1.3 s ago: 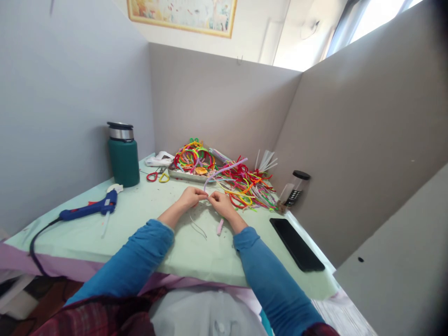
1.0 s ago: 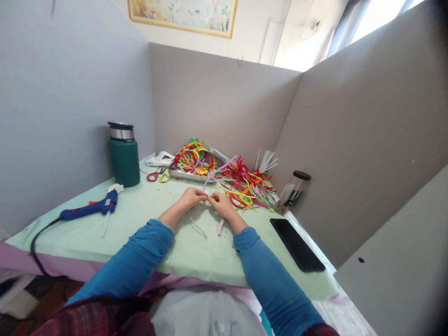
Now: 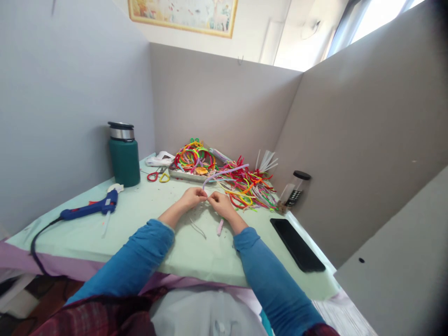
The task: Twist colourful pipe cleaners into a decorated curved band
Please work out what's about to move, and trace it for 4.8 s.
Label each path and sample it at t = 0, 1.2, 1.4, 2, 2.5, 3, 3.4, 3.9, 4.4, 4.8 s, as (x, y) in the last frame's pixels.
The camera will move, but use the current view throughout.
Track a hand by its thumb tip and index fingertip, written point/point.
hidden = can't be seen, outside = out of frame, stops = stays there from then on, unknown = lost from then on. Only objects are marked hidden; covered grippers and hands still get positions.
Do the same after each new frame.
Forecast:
lilac pipe cleaners: (216, 175) (218, 176) (216, 175) (201, 181) (209, 178) (207, 181) stops

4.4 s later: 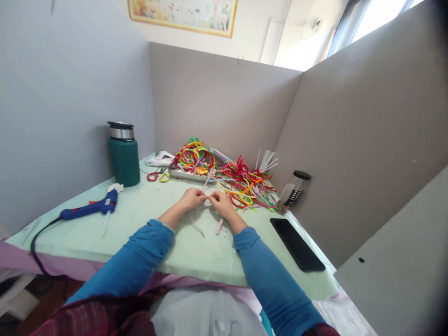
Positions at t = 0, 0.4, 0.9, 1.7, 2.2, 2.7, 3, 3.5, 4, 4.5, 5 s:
lilac pipe cleaners: (207, 181) (207, 184) (207, 185) (208, 186) (208, 186) (208, 187) (207, 188) (208, 187) (208, 187) (209, 190) (210, 194)

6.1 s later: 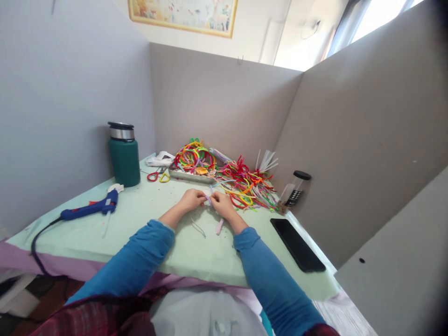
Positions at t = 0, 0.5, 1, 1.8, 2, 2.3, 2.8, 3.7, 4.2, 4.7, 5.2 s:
lilac pipe cleaners: (209, 196) (209, 197) (209, 198) (209, 197) (208, 197) (206, 197) (203, 200) (214, 212) (214, 210) (213, 208) (215, 205)
left hand: (206, 199)/(206, 204) (206, 199)/(205, 204) (206, 199)/(206, 204) (208, 197)/(205, 204) (207, 197)/(205, 204) (207, 193)/(206, 201) (198, 179)/(205, 199) (208, 197)/(205, 202) unknown

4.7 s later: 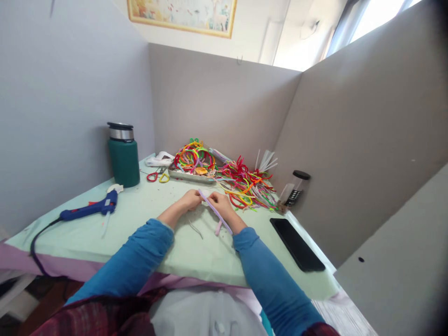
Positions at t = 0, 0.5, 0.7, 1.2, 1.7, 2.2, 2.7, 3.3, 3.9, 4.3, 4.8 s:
lilac pipe cleaners: (213, 208) (214, 205) (216, 206) (216, 206) (217, 201) (217, 208) (215, 209) (216, 199) (213, 206) (213, 206) (211, 212)

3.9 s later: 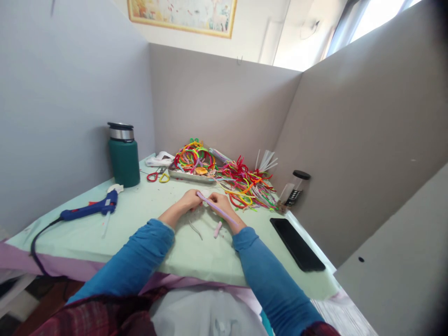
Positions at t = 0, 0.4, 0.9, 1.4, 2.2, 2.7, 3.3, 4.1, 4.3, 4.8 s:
lilac pipe cleaners: (214, 206) (213, 206) (212, 212) (216, 203) (218, 197) (211, 176) (211, 177) (208, 181) stops

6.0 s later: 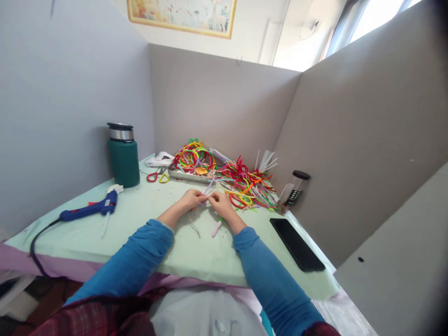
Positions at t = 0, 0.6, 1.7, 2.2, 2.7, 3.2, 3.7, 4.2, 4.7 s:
lilac pipe cleaners: (209, 187) (209, 187) (208, 186) (208, 187) (207, 189) (207, 188) (207, 201) (204, 198) (203, 197)

